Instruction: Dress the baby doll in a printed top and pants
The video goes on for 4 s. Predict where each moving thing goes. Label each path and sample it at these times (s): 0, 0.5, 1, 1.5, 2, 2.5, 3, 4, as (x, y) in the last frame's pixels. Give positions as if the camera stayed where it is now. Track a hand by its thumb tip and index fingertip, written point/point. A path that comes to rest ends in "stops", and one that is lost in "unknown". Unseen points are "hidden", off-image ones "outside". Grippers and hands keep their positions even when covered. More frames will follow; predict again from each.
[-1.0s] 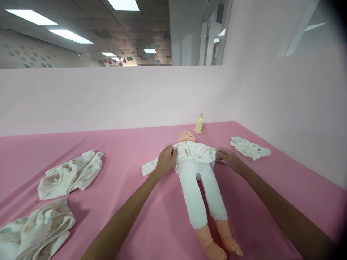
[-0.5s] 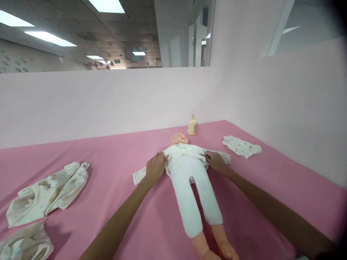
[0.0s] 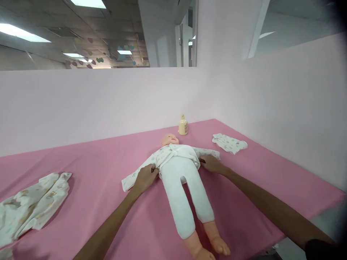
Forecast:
white printed baby pants: (229, 143) (228, 142) (239, 133) (207, 163) (188, 185) (194, 167) (137, 208) (160, 244)
left hand: (157, 170)/(152, 175) (164, 158)/(160, 161) (164, 147)/(163, 151) (185, 158)/(177, 167) (172, 153)/(171, 135) (148, 150)/(146, 151) (27, 139)/(42, 150) (161, 155)/(157, 162)
right hand: (199, 163)/(202, 166) (231, 151)/(230, 148) (248, 122)/(246, 123) (237, 146)/(238, 129) (210, 152)/(200, 153) (236, 94)/(226, 95) (272, 76)/(267, 80) (169, 170)/(175, 165)

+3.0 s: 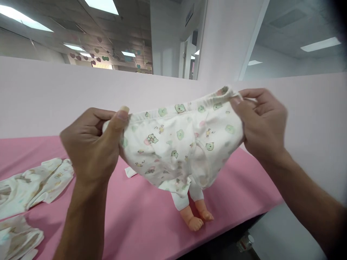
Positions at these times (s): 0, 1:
white printed baby pants: (180, 143) (175, 184)
left hand: (127, 113)/(126, 120) (174, 139)/(168, 146)
right hand: (235, 99)/(235, 100) (177, 150)/(180, 149)

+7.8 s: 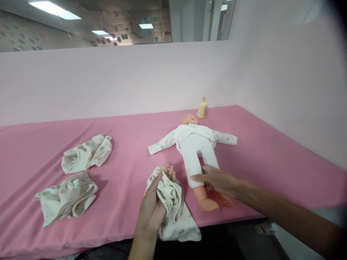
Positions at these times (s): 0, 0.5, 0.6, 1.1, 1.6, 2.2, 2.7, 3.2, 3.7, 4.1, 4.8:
white printed baby pants: (172, 204) (175, 203) (174, 204) (176, 196) (174, 195) (169, 191) (171, 192) (169, 194) (167, 196) (172, 188) (178, 204)
baby doll in a printed top: (197, 148) (193, 145) (192, 145) (190, 144) (189, 145) (186, 146) (185, 145) (186, 145) (185, 145) (184, 145) (189, 144)
left hand: (164, 174)/(165, 167) (167, 181)/(172, 172) (168, 183)/(172, 174) (168, 177)/(171, 168) (167, 179)/(177, 171) (176, 184)/(182, 175) (180, 191)/(183, 177) (183, 192)/(181, 180) (173, 183)/(172, 175) (178, 196)/(183, 192) (172, 199)/(163, 180)
right hand: (193, 176)/(194, 177) (185, 153)/(186, 164) (182, 155)/(184, 164) (180, 169)/(184, 167) (172, 212)/(186, 200) (181, 208)/(178, 204) (184, 204)/(177, 198) (187, 201)/(180, 197) (186, 197)/(179, 196) (187, 185)/(190, 183) (188, 181)/(186, 180)

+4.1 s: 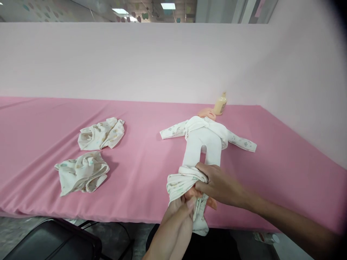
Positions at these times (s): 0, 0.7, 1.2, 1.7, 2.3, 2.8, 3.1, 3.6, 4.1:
white printed baby pants: (185, 184) (189, 200) (190, 203) (188, 202) (193, 206) (189, 208) (186, 209) (207, 195) (210, 209)
left hand: (194, 195)/(199, 192) (182, 194)/(174, 173) (185, 170)/(188, 146) (182, 164)/(187, 151) (202, 171)/(207, 157) (198, 185)/(206, 182) (196, 175)/(195, 178) (195, 158)/(185, 163) (209, 155)/(200, 161)
right hand: (200, 184)/(205, 182) (200, 179)/(198, 178) (201, 175)/(199, 172) (201, 168)/(203, 164) (220, 195)/(219, 190) (197, 223)/(205, 216) (202, 225)/(204, 231) (227, 223)/(235, 233) (217, 207)/(230, 221)

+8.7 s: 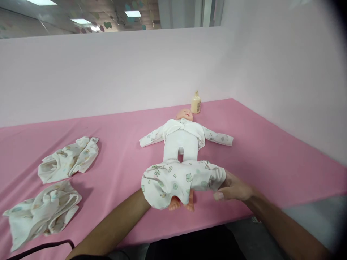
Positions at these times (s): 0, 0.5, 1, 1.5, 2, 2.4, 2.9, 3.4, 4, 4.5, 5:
white printed baby pants: (180, 181) (183, 185) (188, 181) (193, 193) (190, 199) (186, 215) (187, 218) (193, 217) (201, 218) (198, 204) (201, 206)
right hand: (214, 198)/(200, 182) (188, 195)/(186, 198) (200, 169)/(194, 163) (186, 185)/(179, 170) (190, 183)/(187, 181) (184, 199)/(181, 199) (183, 215)/(178, 207) (196, 209)/(191, 194) (208, 217)/(205, 195) (206, 192)/(203, 179) (210, 198)/(206, 182)

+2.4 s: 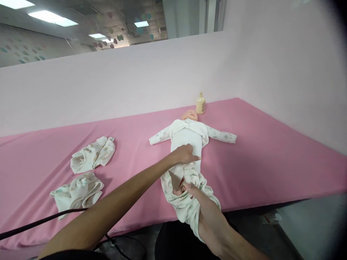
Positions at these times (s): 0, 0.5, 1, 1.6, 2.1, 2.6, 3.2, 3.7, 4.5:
white printed baby pants: (189, 195) (190, 198) (195, 200) (202, 200) (199, 189) (202, 190) (201, 183) (205, 183) (197, 178)
left hand: (203, 159)/(193, 155) (201, 166)/(191, 143) (203, 151)/(187, 141) (203, 157)/(190, 142) (206, 170)/(188, 150) (207, 168)/(194, 148) (209, 209)/(208, 172) (203, 197)/(208, 174) (198, 180)/(206, 180)
right hand: (187, 182)/(184, 183) (186, 195)/(182, 190) (197, 192)/(194, 182) (207, 198)/(206, 183) (207, 178)/(205, 170) (209, 183)/(207, 172) (219, 173)/(205, 170) (207, 188)/(203, 174) (209, 192)/(200, 181)

